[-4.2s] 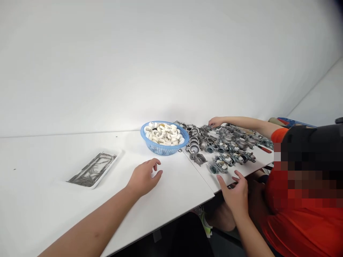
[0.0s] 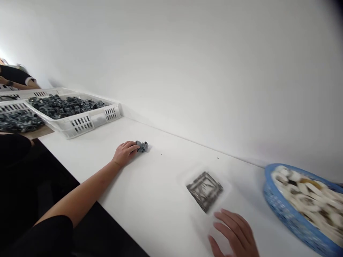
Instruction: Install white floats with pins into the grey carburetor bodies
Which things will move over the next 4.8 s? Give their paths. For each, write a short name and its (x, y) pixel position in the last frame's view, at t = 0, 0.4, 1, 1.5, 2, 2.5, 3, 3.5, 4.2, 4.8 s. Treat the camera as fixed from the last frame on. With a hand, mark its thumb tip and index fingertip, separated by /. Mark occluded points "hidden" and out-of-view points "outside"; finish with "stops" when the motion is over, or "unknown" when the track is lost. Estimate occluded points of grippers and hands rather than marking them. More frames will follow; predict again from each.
grey carburetor body: (143, 146) (166, 184) outside outside outside (273, 248) (269, 238) (262, 232) (264, 236) (262, 231)
grey carburetor body: (137, 146) (161, 183) outside outside (210, 242) (197, 248) (198, 247) (198, 246) (188, 237) (177, 220)
left hand: (136, 148)/(139, 148) (156, 184)/(160, 183) (201, 256)/outside (222, 250)/(222, 243) (203, 246)/(219, 249) (193, 232)/(197, 237) (195, 234)/(200, 234) (189, 234)/(200, 237) (192, 236)/(184, 206) (182, 225)/(169, 196)

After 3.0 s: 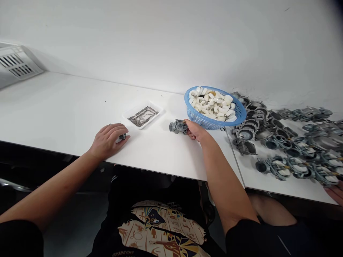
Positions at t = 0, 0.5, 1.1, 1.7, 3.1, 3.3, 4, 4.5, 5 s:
grey carburetor body: (121, 136) (121, 136) (116, 135) (108, 129) (102, 112) stops
white plastic float: hidden hidden hidden hidden hidden (209, 113) (198, 110) (182, 117) (179, 121)
left hand: (128, 137)/(128, 133) (123, 137)/(128, 135) (126, 138)/(118, 124) (118, 135)/(107, 122) (178, 130)/(179, 114) (179, 131)/(177, 116) (179, 129)/(174, 112) (178, 127)/(175, 117) (178, 128)/(178, 116)
right hand: (182, 122)/(187, 129) (178, 120)/(186, 124) (177, 119)/(184, 125) (186, 115)/(183, 124) (213, 109)/(211, 114) (205, 119)/(208, 118) (197, 112)/(196, 110) (185, 120)/(183, 112) (185, 124)/(180, 119)

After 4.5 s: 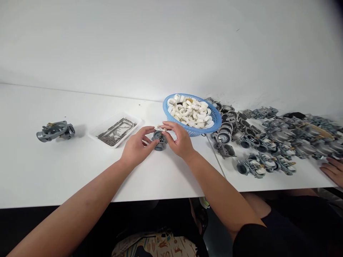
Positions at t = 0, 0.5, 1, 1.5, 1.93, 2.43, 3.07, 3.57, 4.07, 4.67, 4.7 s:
white plastic float: (161, 129) (159, 133) (159, 135) (160, 136) (160, 136) (159, 137) hidden hidden hidden (161, 134) (161, 133)
thin metal pin: hidden hidden hidden hidden hidden hidden hidden hidden (121, 117) (142, 106) (148, 109)
left hand: (159, 140)/(154, 129) (159, 141)/(157, 127) (160, 141)/(158, 128) (159, 140)/(160, 132) (162, 142)/(157, 130) (164, 144)/(160, 134) unknown
right hand: (165, 132)/(162, 123) (166, 136)/(160, 130) (166, 139)/(161, 136) (162, 142)/(163, 134) (164, 142)/(165, 127) (163, 142)/(166, 125) (130, 126)/(129, 121) (127, 130)/(126, 129) (128, 123)/(124, 120) (146, 110)/(145, 111) (152, 111)/(151, 112)

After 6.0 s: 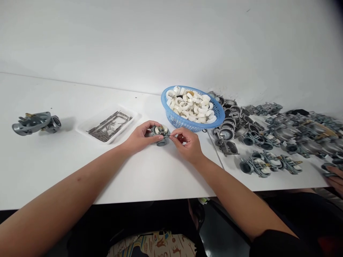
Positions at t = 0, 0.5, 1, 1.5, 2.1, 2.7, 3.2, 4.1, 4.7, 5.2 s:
grey carburetor body: (160, 136) (162, 137) (162, 136) (161, 138) (162, 139) (163, 140) stops
thin metal pin: (169, 136) (170, 137) (169, 137) (169, 139) (170, 139) (169, 140) stops
left hand: (164, 137)/(161, 127) (168, 141)/(164, 128) (165, 136)/(162, 126) (166, 138)/(163, 129) (166, 139)/(163, 130) (167, 140)/(164, 130) (166, 142)/(164, 131) (163, 143)/(164, 133) (164, 144)/(165, 133) (163, 146)/(165, 129)
right hand: (172, 137)/(171, 137) (172, 137)/(174, 134) (170, 137)/(174, 133) (171, 139)/(171, 139) (174, 141)/(174, 134) (175, 142)/(174, 141) (174, 142)/(173, 142) (170, 144)/(171, 138) (172, 143)/(169, 146) (171, 143)/(172, 143)

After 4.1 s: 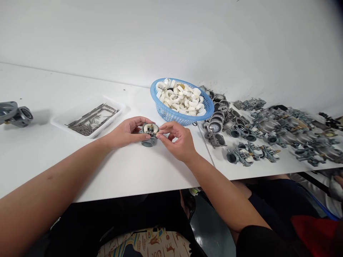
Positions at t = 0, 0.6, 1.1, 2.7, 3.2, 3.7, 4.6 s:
grey carburetor body: (149, 135) (149, 135) (150, 134) (153, 133) (151, 132) (156, 135) (159, 136)
white plastic float: (150, 129) (149, 129) (150, 129) (153, 128) (151, 128) (156, 130) (161, 129)
right hand: (158, 136)/(159, 130) (160, 135)/(158, 138) (159, 135)/(161, 135) (167, 132)/(164, 124) (146, 146)/(155, 118) (150, 153)/(156, 120) (152, 153)/(158, 128)

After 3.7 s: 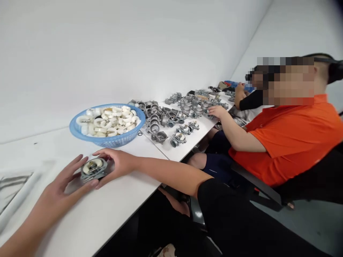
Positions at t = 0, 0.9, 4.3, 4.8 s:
left hand: (95, 180)/(85, 158) (86, 190)/(91, 161) unknown
right hand: (94, 193)/(88, 156) (93, 193)/(92, 163) unknown

